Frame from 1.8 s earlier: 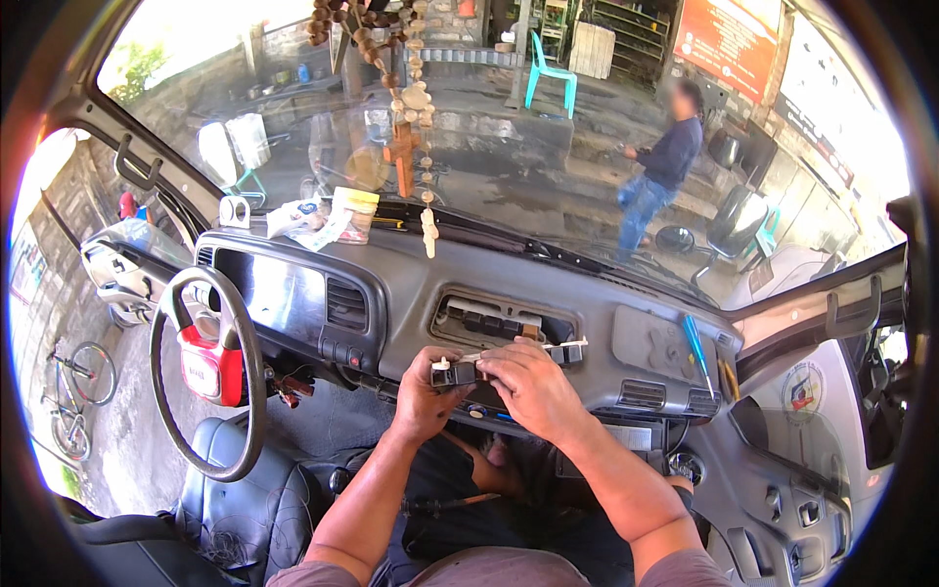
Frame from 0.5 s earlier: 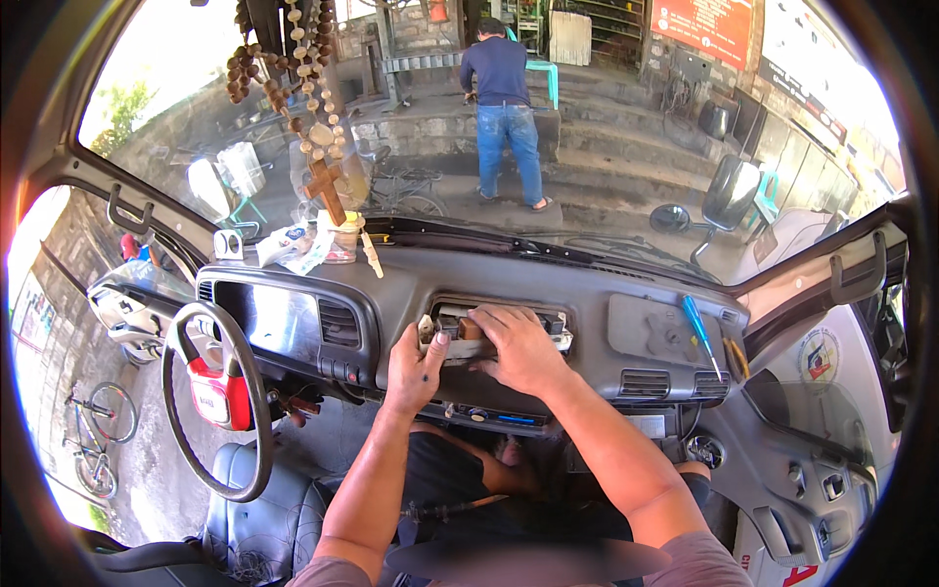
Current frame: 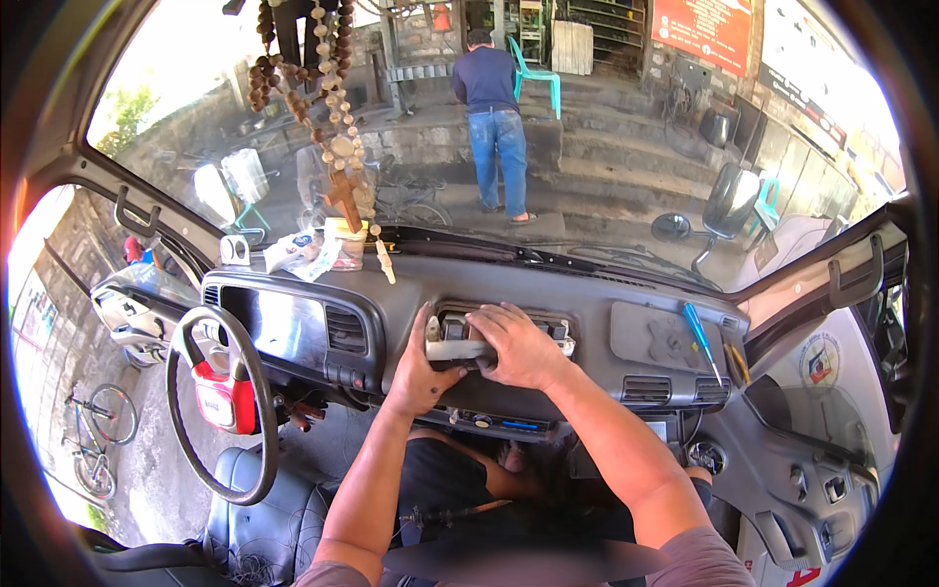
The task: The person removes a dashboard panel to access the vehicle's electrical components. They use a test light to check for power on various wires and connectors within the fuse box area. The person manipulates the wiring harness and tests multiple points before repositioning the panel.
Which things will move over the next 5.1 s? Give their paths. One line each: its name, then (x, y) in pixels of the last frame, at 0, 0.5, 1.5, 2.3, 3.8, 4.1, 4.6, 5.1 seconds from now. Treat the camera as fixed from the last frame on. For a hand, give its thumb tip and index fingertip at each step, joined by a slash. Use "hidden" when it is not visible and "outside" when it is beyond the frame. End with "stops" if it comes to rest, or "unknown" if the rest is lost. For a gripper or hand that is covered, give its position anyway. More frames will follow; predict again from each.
long white relay and fuse block: (496, 343) (489, 328) (486, 335) (490, 337) (529, 325) (534, 315) (538, 319) (487, 329)
left hand: (462, 372)/(425, 304) (459, 359)/(424, 298) (176, 378)/(189, 381) (187, 367)/(199, 372) (207, 360)/(214, 365) (216, 349)/(223, 358) (205, 349)/(214, 357) (200, 365)/(211, 371)
right hand: (482, 361)/(469, 314) (484, 338)/(471, 299) (470, 342)/(462, 305) (475, 343)/(467, 310) (535, 330)/(526, 295) (535, 323)/(530, 288) (528, 318)/(527, 284) (517, 348)/(513, 312)

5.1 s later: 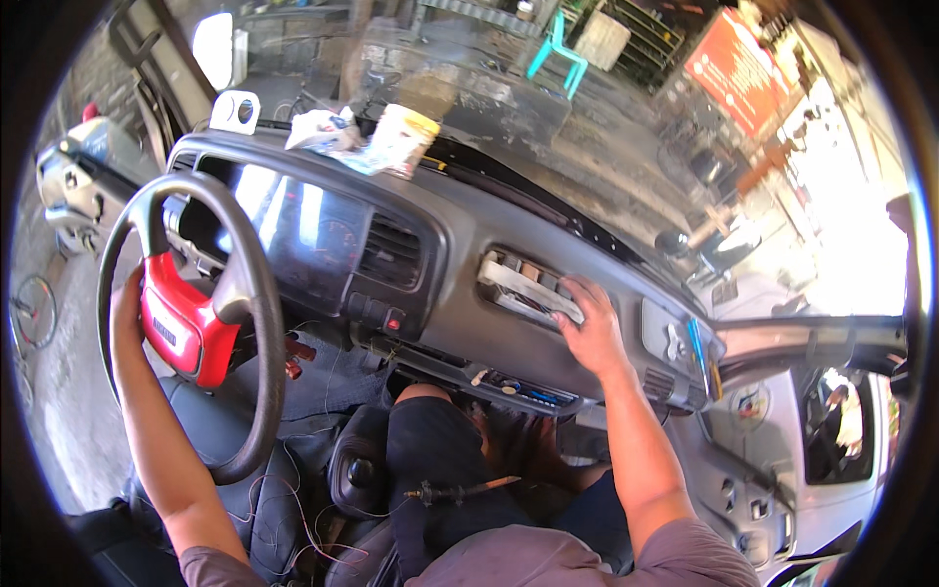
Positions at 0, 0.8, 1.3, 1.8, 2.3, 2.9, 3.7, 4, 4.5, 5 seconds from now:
long white relay and fuse block: (528, 289) (554, 302) (549, 291) (553, 284) (539, 287) (544, 293) (542, 295) (544, 295) (550, 290) (553, 293)
test light probe with wire: (445, 493) (455, 489) (587, 492) (584, 390) (558, 388) (580, 368) (594, 367) (588, 365) (608, 339) (600, 375)
left hand: (140, 263)/(151, 272) (480, 298)/(482, 255) (503, 264)/(513, 234) (530, 257)/(520, 230) (509, 267)/(491, 240) (509, 267)/(498, 233) (513, 277)/(497, 251) (514, 279)/(500, 252) (512, 293)/(512, 234) (502, 295)/(508, 230)
right hand: (555, 317)/(563, 280) (479, 487)/(459, 473) (556, 481)/(561, 465) (558, 376)/(574, 339) (538, 385)/(540, 356) (554, 347)/(560, 329) (562, 344)/(574, 327) (556, 347)/(564, 324) (578, 332)/(582, 309) (568, 355)/(572, 334)

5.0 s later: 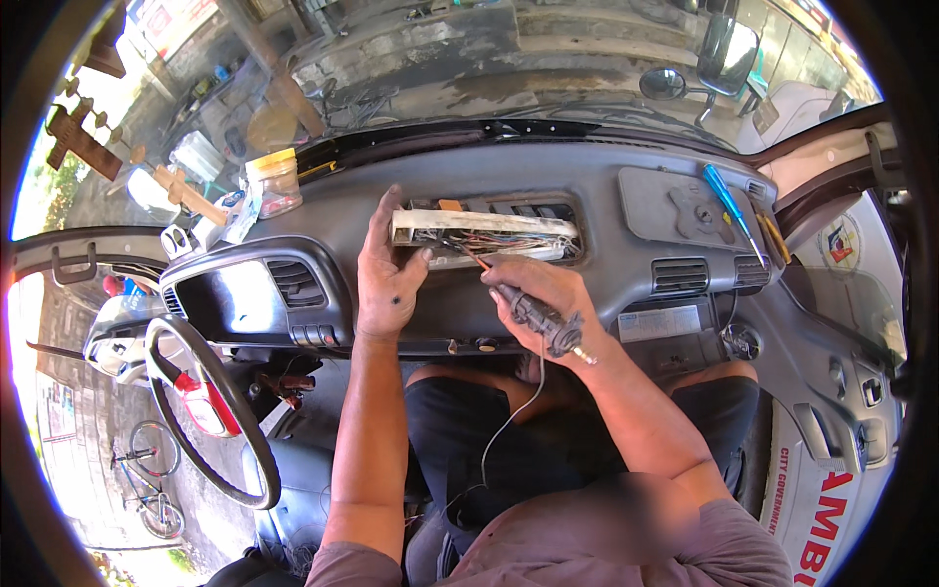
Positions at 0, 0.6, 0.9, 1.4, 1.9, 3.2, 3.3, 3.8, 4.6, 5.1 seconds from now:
test light probe with wire: (537, 316) (510, 334) (525, 336) (487, 333) (511, 331) (532, 308) (531, 312) (517, 303) (503, 337) (510, 338)
left hand: (424, 257)/(396, 192) (428, 245)/(405, 213) (423, 251)/(405, 212) (425, 246)/(408, 202) (428, 243)/(411, 199) (428, 234)/(416, 212) (428, 235)/(415, 212) (426, 235)/(413, 214) (430, 236)/(418, 215) (425, 221)/(404, 205)
right hand: (498, 301)/(481, 278) (497, 317)/(467, 296) (500, 329)/(481, 297) (487, 304)/(463, 286) (497, 307)/(473, 288) (518, 312)/(482, 289) (517, 311)/(481, 290) (503, 305)/(474, 273) (495, 301)/(468, 283) (497, 312)/(476, 296)

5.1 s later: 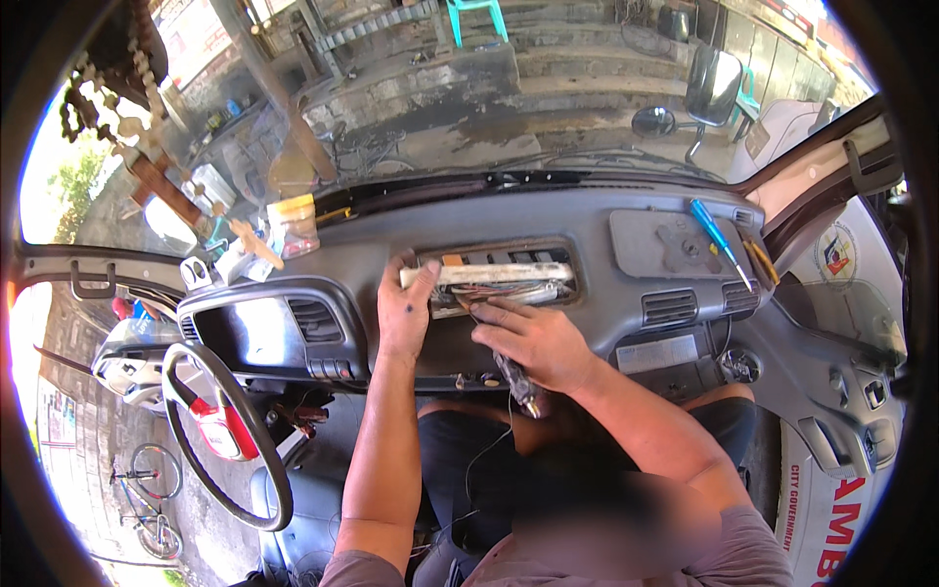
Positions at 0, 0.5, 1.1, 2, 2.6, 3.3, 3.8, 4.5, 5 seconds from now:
long white relay and fuse block: (487, 273) (494, 295) (522, 327) (528, 341) (519, 346) (516, 345) (508, 349) (505, 349) (515, 332)
test light probe with wire: (512, 371) (582, 396) (527, 428) (641, 345) (588, 290) (562, 306) (553, 302) (548, 300) (539, 294)
left hand: (434, 266)/(414, 251) (450, 348)/(427, 270) (480, 414)/(498, 403) (503, 445)/(524, 428) (501, 447)/(527, 426) (499, 444)/(518, 429) (501, 436)/(514, 426) (500, 431)/(514, 422) (514, 404)/(513, 374)
right hand: (500, 348)/(480, 334) (536, 375)/(548, 357) (524, 395)/(502, 353) (583, 359)/(575, 357) (510, 337)/(527, 352) (495, 354)/(521, 358) (488, 348)/(523, 352) (488, 350)/(517, 351) (483, 343)/(510, 346)

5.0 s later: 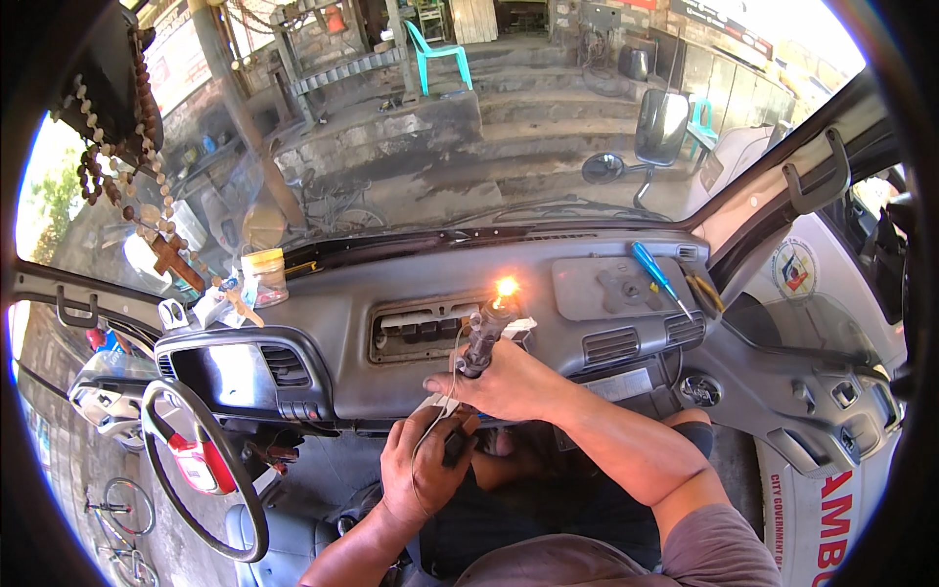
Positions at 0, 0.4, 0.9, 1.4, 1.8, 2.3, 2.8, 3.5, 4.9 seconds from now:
long white relay and fuse block: (462, 376) (462, 376) (443, 340) (440, 340) (440, 339) (443, 337) (438, 336) (437, 333) (444, 328)
test light probe with wire: (481, 342) (524, 348) (514, 414) (496, 399) (485, 392) (478, 371) (465, 411) (444, 433) (466, 396)
left hand: (466, 440)/(461, 413) (459, 427)/(443, 406) (401, 346)/(384, 334) (396, 342)/(384, 335) (396, 341)/(385, 337) (405, 343)/(390, 336) (393, 330)/(387, 332) (389, 357)/(372, 314) (384, 311)/(381, 332)
right hand: (432, 386)/(458, 388) (453, 360)/(460, 357) (461, 400)/(465, 386) (438, 389)/(448, 364) (436, 381)/(436, 364) (421, 365)/(424, 354) (425, 399)/(429, 375) (420, 405)/(418, 378) (431, 382)/(426, 349)

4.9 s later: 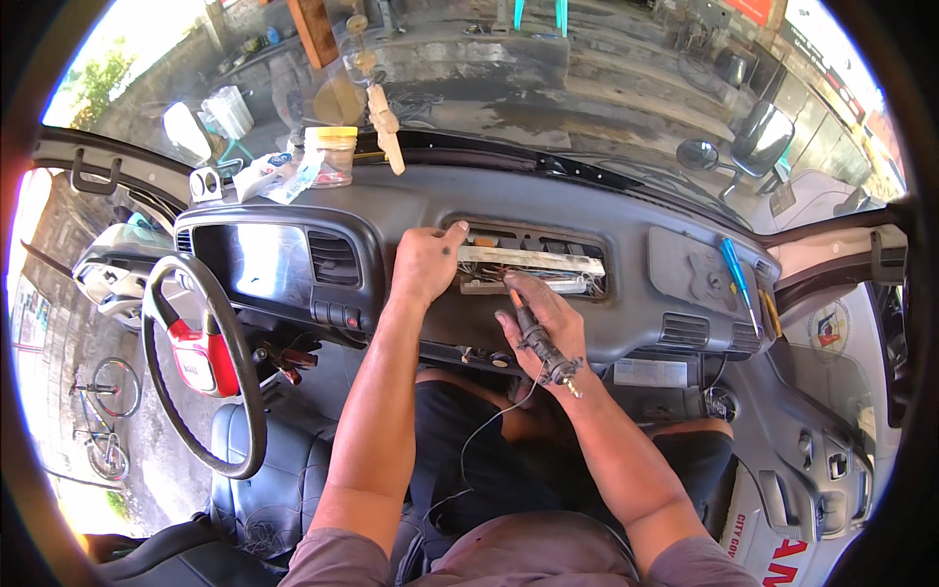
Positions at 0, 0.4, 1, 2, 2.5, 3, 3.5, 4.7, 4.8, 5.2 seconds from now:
test light probe with wire: (538, 340) (535, 337) (503, 359) (521, 350) (521, 351) (510, 355) (501, 351) (509, 357) stops
left hand: (462, 223)/(448, 246) (466, 223)/(452, 247) (467, 225)/(453, 246) (471, 266)/(480, 245) (472, 263)/(478, 242) (464, 269)/(473, 256) (462, 270)/(468, 257) (465, 274)/(463, 250) (463, 277)/(461, 241) (460, 263)/(447, 236)
right hand: (502, 315)/(510, 277) (497, 311)/(507, 282) (498, 315)/(496, 291) (502, 315)/(500, 288) (502, 319)/(500, 290) (499, 321)/(495, 293) stops

